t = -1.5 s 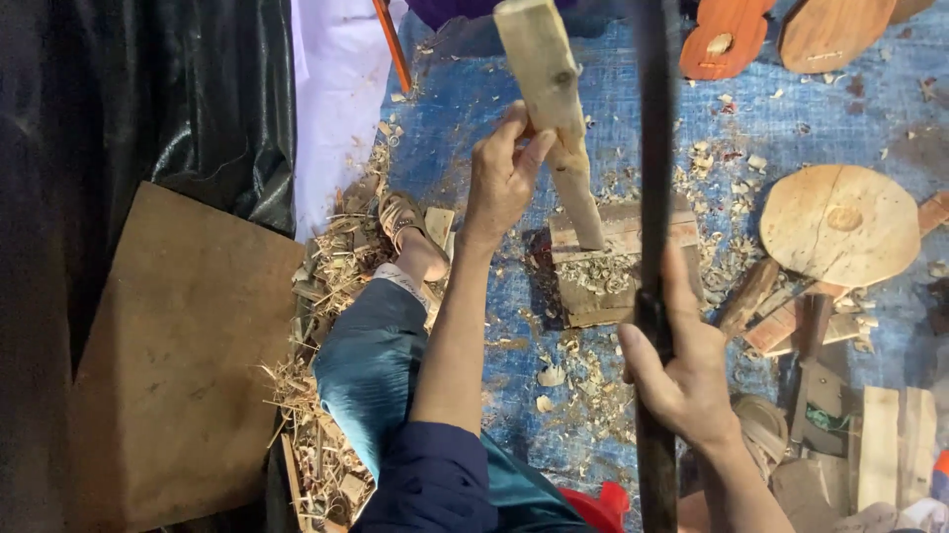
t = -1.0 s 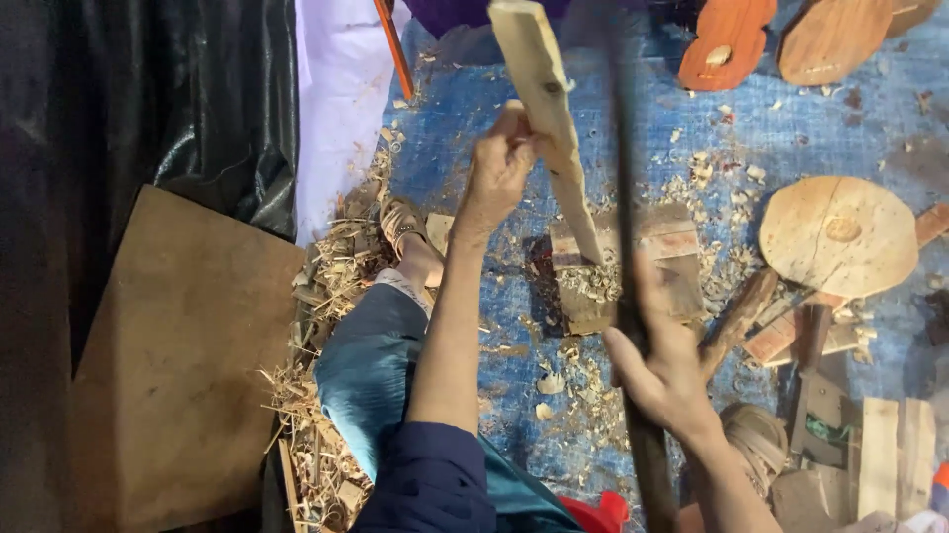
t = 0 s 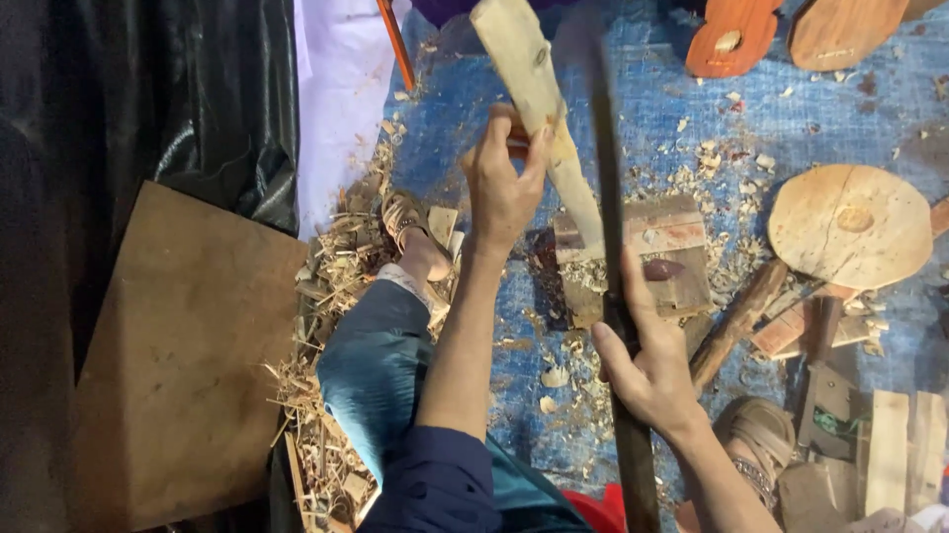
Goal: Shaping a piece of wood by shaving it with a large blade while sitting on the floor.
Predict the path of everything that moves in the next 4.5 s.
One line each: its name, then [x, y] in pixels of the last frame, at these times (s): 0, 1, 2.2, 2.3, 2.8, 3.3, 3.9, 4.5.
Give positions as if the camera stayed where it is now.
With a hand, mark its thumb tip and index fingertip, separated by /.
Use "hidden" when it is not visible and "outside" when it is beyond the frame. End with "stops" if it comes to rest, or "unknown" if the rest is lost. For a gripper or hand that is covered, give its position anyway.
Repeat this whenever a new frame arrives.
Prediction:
long pale wooden slat: [550, 130] [549, 136] [543, 138] [539, 136] [543, 143] [537, 142] [508, 142] [493, 152]
long-handled hooked blade: [618, 308] [621, 307] [637, 313] [621, 305] [624, 312] [611, 314] [597, 320] [605, 327]
left hand: [549, 127]/[533, 119] [539, 132]/[531, 120] [532, 131]/[528, 113] [525, 132]/[521, 115] [529, 139]/[529, 135] [526, 138]/[527, 137] [506, 133]/[499, 111] [491, 140]/[481, 110]
right hand: [600, 327]/[625, 242] [602, 325]/[623, 249] [608, 324]/[630, 247] [606, 327]/[616, 254] [604, 330]/[625, 254] [590, 324]/[610, 254] [584, 332]/[595, 269] [588, 329]/[600, 276]

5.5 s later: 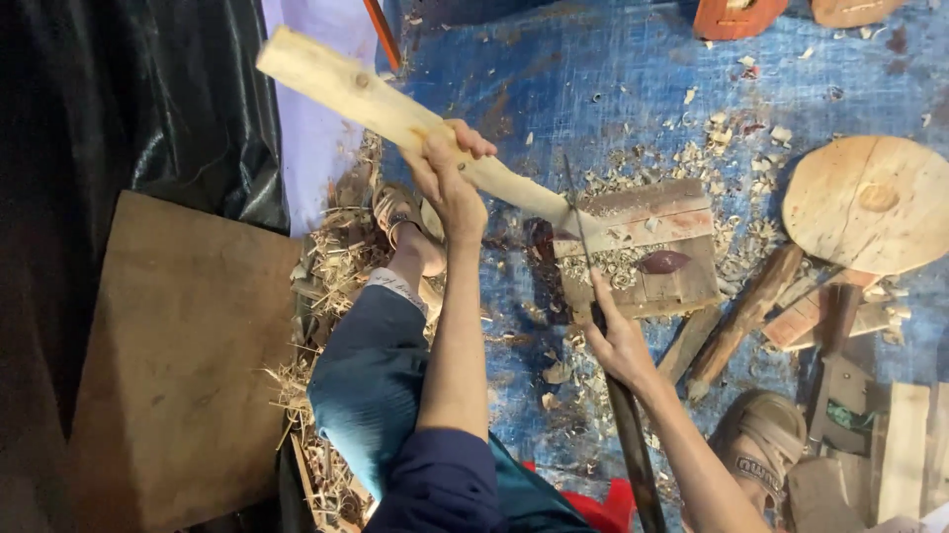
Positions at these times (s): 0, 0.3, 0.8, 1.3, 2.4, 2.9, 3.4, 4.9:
long pale wooden slat: [442, 145] [449, 147] [454, 148] [443, 152] [456, 149] [464, 153] [458, 155] [429, 141]
long-handled hooked blade: [599, 314] [606, 315] [601, 313] [599, 309] [604, 304] [601, 310] [619, 310] [624, 290]
left hand: [423, 134]/[456, 131] [442, 143]/[481, 143] [455, 155]/[498, 157] [445, 153]/[487, 156] [457, 149]/[503, 156] [472, 153]/[511, 161] [457, 155]/[500, 162] [406, 143]/[440, 127]
right hand: [585, 326]/[585, 264] [591, 326]/[596, 281] [596, 310]/[591, 276] [594, 310]/[585, 275] [598, 304]/[588, 265] [598, 312]/[588, 277] [618, 312]/[612, 285] [618, 292]/[614, 265]

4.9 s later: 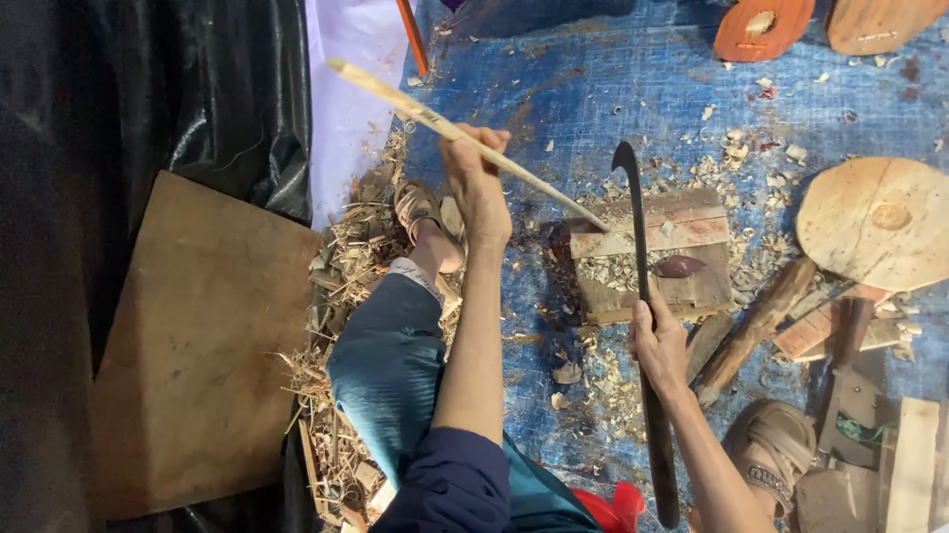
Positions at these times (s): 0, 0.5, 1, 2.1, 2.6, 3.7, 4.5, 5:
long pale wooden slat: [472, 145] [473, 160] [456, 181] [454, 192] [459, 186] [405, 217] stops
long-handled hooked blade: [645, 302] [608, 313] [596, 319] [601, 324] [617, 320] [639, 296] [676, 303] [609, 308]
left hand: [451, 145]/[481, 133] [461, 142]/[459, 129] [413, 162]/[437, 160] [407, 177]/[437, 174] [485, 149]/[478, 166] [340, 202]/[389, 202] [341, 207]/[387, 212] [335, 199]/[386, 208]
right hand: [639, 304]/[636, 278] [599, 312]/[597, 279] [592, 324]/[589, 288] [595, 329]/[591, 294] [607, 320]/[606, 291] [629, 303]/[631, 265] [666, 305]/[668, 272] [606, 312]/[607, 273]

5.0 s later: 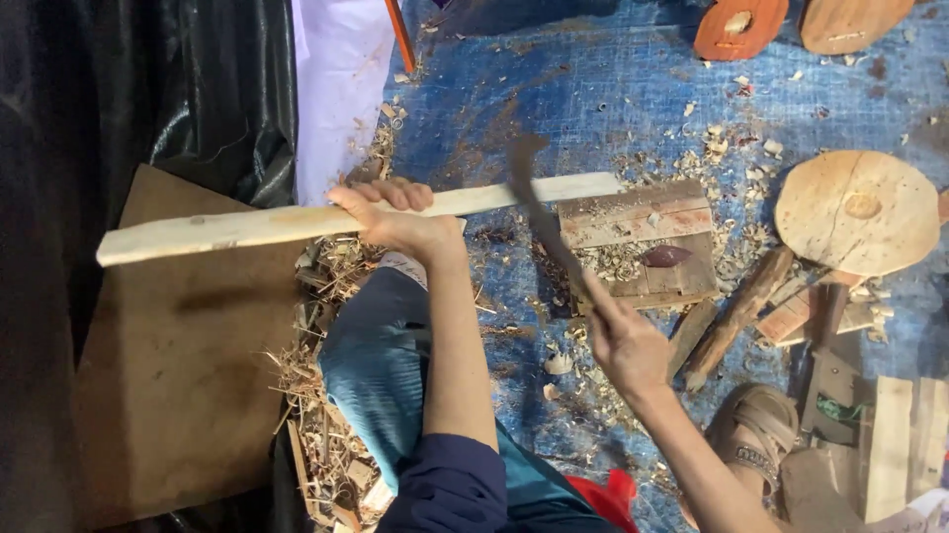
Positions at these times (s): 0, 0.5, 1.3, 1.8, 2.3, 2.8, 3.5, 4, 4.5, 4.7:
long pale wooden slat: [385, 212] [382, 218] [395, 203] [377, 212] [369, 217] [367, 215] [468, 189] [473, 217] [477, 215] [478, 209]
long-handled hooked blade: [593, 301] [727, 281] [674, 286] [618, 294] [637, 294] [669, 287] [637, 290] [591, 301] stops
left hand: [321, 195]/[371, 204] [299, 223]/[348, 217] [334, 198]/[346, 186] [317, 217]/[364, 202] [312, 217]/[359, 207] [308, 231]/[352, 211] [442, 176]/[451, 150] [410, 199]/[450, 214] stops
right hand: [591, 305]/[590, 266] [708, 271]/[722, 235] [664, 281]/[668, 249] [608, 297]/[604, 264] [621, 293]/[618, 261] [661, 295]/[662, 266] [626, 288]/[623, 259] [582, 303]/[575, 271] stops

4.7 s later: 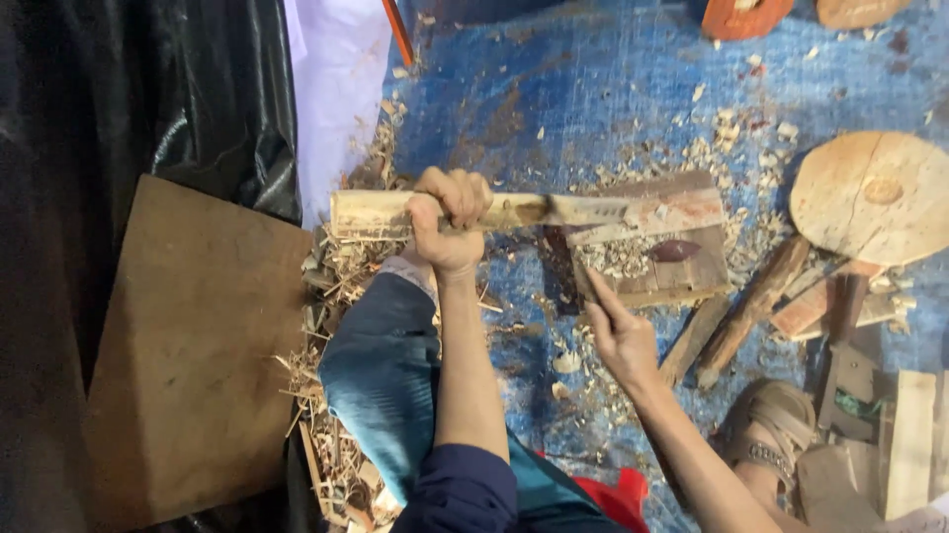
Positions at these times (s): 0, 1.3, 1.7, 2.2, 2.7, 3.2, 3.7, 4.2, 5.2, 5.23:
long pale wooden slat: [474, 210] [467, 198] [400, 201] [374, 223] [345, 233] [341, 237] [345, 227] [392, 220] [392, 235] [391, 234]
long-handled hooked blade: [595, 299] [631, 307] [616, 309] [602, 306] [640, 300] [635, 297] [670, 287] [653, 293] [656, 289] [666, 288]
left hand: [403, 201]/[452, 215] [399, 187]/[444, 171] [394, 176]/[424, 188] [369, 200]/[422, 215] [315, 214]/[375, 220] [312, 221]/[365, 226] [318, 195]/[353, 198] [371, 181]/[391, 178] [337, 199]/[381, 219] [339, 199]/[383, 218]
right hand: [586, 305]/[581, 269] [621, 310]/[623, 280] [604, 310]/[599, 277] [594, 313]/[589, 276] [631, 299]/[630, 265] [627, 296]/[627, 262] [665, 290]/[666, 256] [643, 290]/[646, 258] stops

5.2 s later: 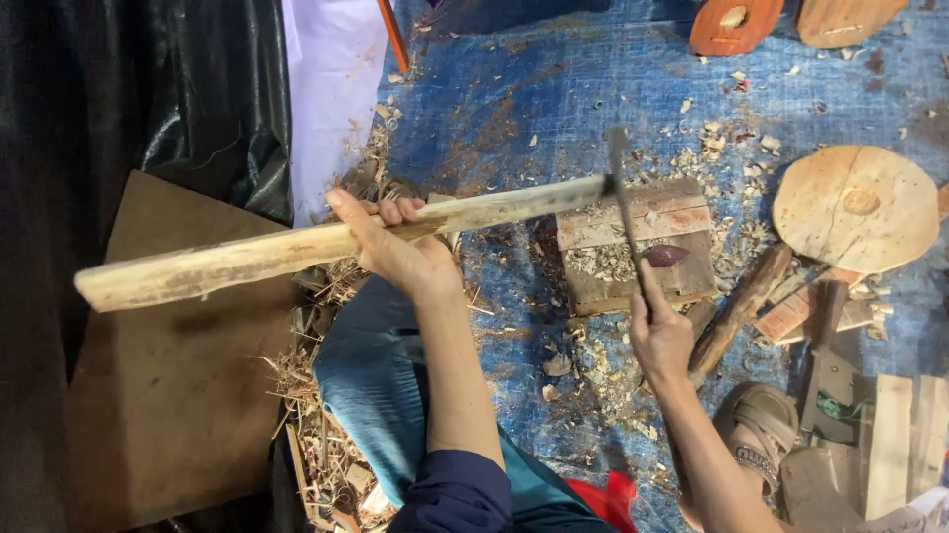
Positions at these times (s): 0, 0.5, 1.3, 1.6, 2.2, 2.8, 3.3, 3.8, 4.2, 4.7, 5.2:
long pale wooden slat: [378, 231] [390, 228] [376, 236] [371, 240] [383, 232] [379, 245] [374, 237] [370, 237] [364, 235] [441, 205] [396, 229]
long-handled hooked blade: [644, 289] [657, 291] [625, 296] [628, 296] [620, 294] [628, 287] [610, 296] [645, 291] [666, 282] [638, 285] [618, 294]
left hand: [327, 195]/[371, 215] [328, 199]/[373, 218] [372, 199]/[403, 228] [375, 200]/[404, 228] [381, 194]/[415, 222] [393, 199]/[427, 226] [387, 191]/[421, 225] [365, 193]/[400, 223] [326, 202]/[374, 228] [469, 173]/[473, 184] [411, 187]/[433, 220]
right hand: [626, 290]/[629, 259] [643, 294]/[649, 259] [614, 290]/[614, 258] [617, 291]/[615, 262] [614, 289]/[614, 258] [620, 285]/[622, 254] [602, 291]/[600, 258] [631, 288]/[633, 260] [656, 287]/[659, 253] [633, 286]/[630, 258] [605, 293]/[600, 263]

